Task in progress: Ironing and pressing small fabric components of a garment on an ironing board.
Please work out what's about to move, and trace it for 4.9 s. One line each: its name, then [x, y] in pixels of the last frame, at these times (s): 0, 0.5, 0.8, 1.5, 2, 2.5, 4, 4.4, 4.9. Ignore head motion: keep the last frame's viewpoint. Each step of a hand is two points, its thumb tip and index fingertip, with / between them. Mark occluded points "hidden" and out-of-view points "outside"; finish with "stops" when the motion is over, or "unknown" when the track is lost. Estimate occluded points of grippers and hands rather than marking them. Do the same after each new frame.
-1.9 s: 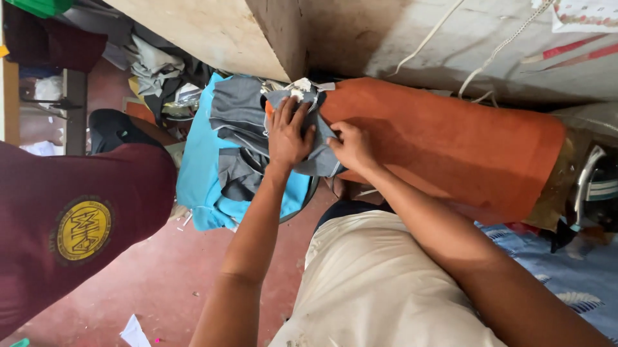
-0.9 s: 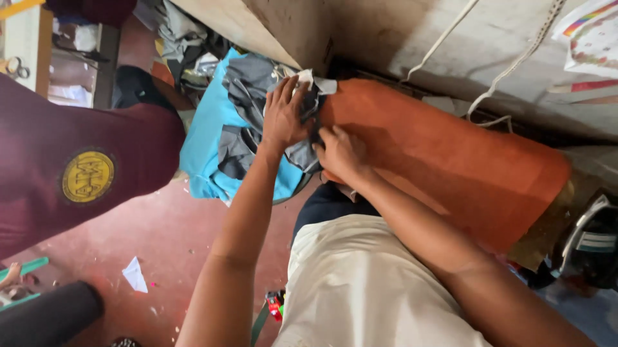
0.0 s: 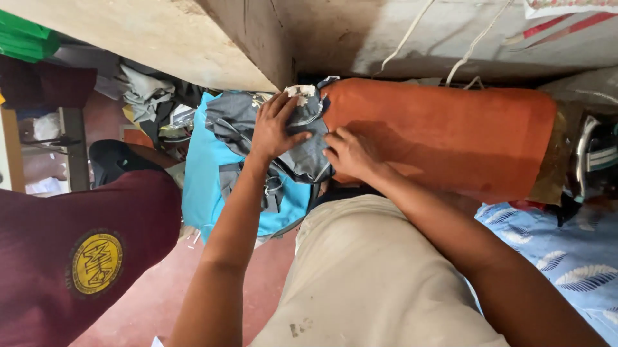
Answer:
gray garment with cream print: [278, 130] [264, 130] [258, 134] [251, 136] [258, 133] [272, 124] [248, 134] [255, 134] [264, 121]
red spray bottle with black nozzle: [548, 209] [548, 209] [548, 209] [548, 209] [548, 209] hidden [344, 133] [323, 131] [499, 193]
left hand: [313, 136]/[297, 94] [284, 134]/[275, 112] [279, 141]/[271, 124] [294, 148]/[281, 122] [299, 149]/[284, 123] [291, 127]/[288, 126] [315, 158]/[289, 135] [316, 160]/[282, 150] [294, 145]/[278, 112]
right hand: [324, 151]/[324, 138] [309, 124]/[312, 119] [310, 124]/[315, 119] [298, 132]/[292, 120] [321, 134]/[303, 105] [534, 179]/[558, 178] [290, 127]/[308, 125] [274, 139]/[292, 136] [506, 168]/[507, 168]

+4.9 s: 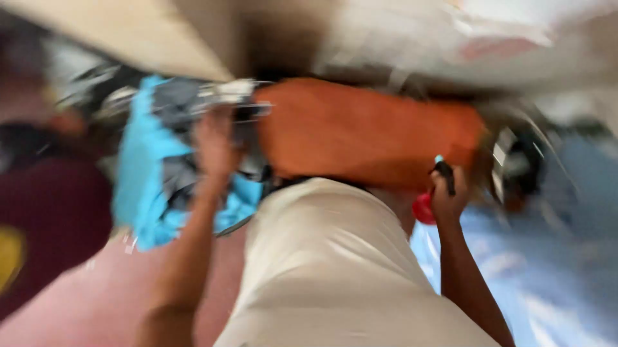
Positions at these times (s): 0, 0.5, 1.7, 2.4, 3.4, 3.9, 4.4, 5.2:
gray garment with cream print: [210, 114] [225, 122] [225, 117] [208, 126] [199, 135] stops
red spray bottle with black nozzle: [433, 196] [455, 216] [469, 206] stops
black and silver clothes iron: [517, 162] [517, 162] [518, 163] [444, 156] [260, 125] [226, 124] [229, 121] [219, 119]
left hand: [243, 141]/[226, 106] [248, 138]/[255, 87] [258, 138]/[252, 104] [251, 139]/[247, 109] [247, 140]/[207, 121] [218, 133]/[204, 121] [206, 122]/[206, 118] [207, 123]/[203, 123]
right hand: [438, 172]/[439, 173] [486, 210]/[480, 211] [536, 147]/[521, 158] [446, 143]/[451, 129] [246, 114]/[247, 102] [206, 117]/[218, 104] [230, 122]/[234, 100] [217, 117]/[223, 99]

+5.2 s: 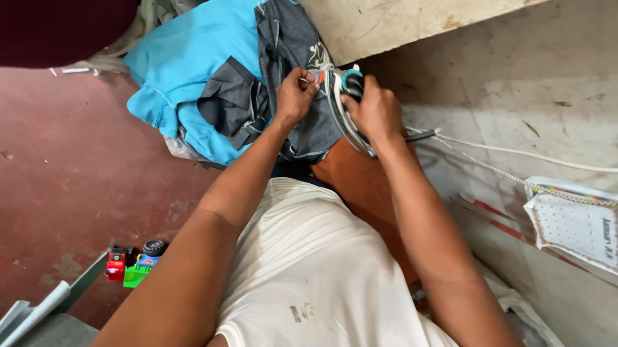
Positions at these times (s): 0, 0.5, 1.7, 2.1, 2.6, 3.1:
gray garment with cream print: [297, 82] [299, 83] [321, 74] [323, 74] [321, 72] [313, 71]
black and silver clothes iron: [350, 104] [330, 76] [449, 123] [453, 155] [497, 164] [428, 95]
left hand: [316, 85]/[312, 80] [311, 83]/[310, 73] [345, 118]/[348, 85] [348, 121]/[348, 88] [345, 120]/[348, 88] [320, 107]/[317, 75]
right hand: [346, 99]/[365, 92] [333, 87]/[353, 78] [363, 120]/[383, 106] [371, 147]/[390, 141] [384, 148]/[401, 141] [356, 105]/[372, 98]

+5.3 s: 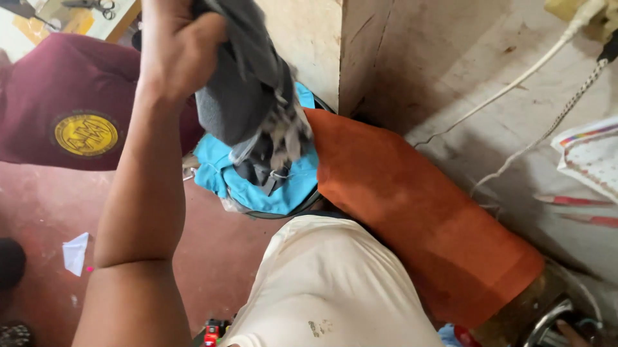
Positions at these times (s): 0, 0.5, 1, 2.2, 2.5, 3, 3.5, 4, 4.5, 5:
gray garment with cream print: [249, 87] [310, 178] [331, 138] [324, 145] [320, 151] [288, 143] [245, 75] [274, 114] [287, 120] [297, 133]
left hand: [216, 31]/[216, 20] [347, 140]/[378, 101] [336, 167]/[324, 158] [333, 171]/[319, 176] [332, 166]/[321, 150] [268, 129]/[269, 130] [225, 90]/[221, 69] [307, 137]/[301, 126] [291, 126]/[293, 118] [313, 166]/[313, 158]

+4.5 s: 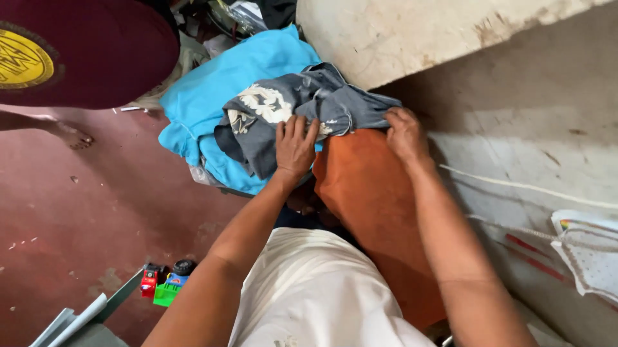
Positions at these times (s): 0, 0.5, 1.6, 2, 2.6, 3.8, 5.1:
gray garment with cream print: [301, 111] [308, 127] [329, 134] [325, 136] [330, 138] [346, 147] [331, 140]
left hand: [311, 127]/[316, 118] [318, 170]/[321, 163] [338, 159]/[335, 136] [338, 151]/[340, 129] [320, 150]/[316, 125] [356, 175]/[360, 169] [354, 164]/[354, 137]
right hand: [392, 125]/[383, 117] [392, 136]/[380, 128] [336, 161]/[339, 157] [347, 160]/[355, 155] [362, 162]/[384, 136] [403, 154]/[416, 151] [387, 146]/[395, 138]

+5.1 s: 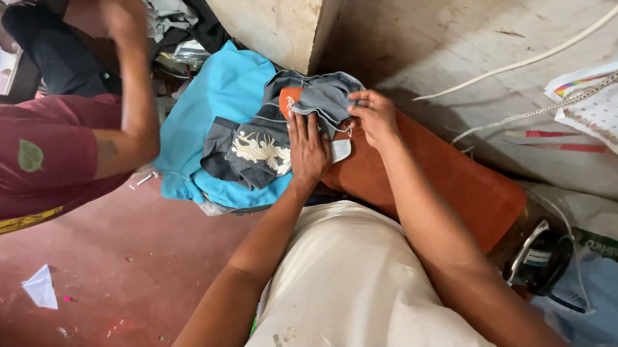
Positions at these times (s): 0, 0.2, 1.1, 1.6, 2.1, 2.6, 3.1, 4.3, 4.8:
gray garment with cream print: [295, 125] [298, 125] [305, 121] [305, 122] [310, 121] [316, 127] [315, 126] [286, 125] [300, 123]
red spray bottle with black nozzle: hidden hidden [504, 287] [504, 287] [504, 287] [497, 285] [493, 283] [326, 155] [395, 195]
left hand: [326, 137]/[312, 112] [326, 138]/[308, 113] [316, 127]/[321, 108] [318, 129]/[317, 112] [318, 133]/[330, 113] [325, 120]/[321, 116] [332, 127]/[323, 107] [316, 138]/[293, 122] [298, 124]/[288, 106]
right hand: [349, 106]/[354, 95] [352, 103]/[354, 94] [334, 128]/[340, 107] [335, 128]/[336, 118] [338, 155]/[344, 135] [492, 261]/[514, 272] [488, 284]/[501, 289] [310, 112]/[328, 118] [363, 149]/[372, 152]

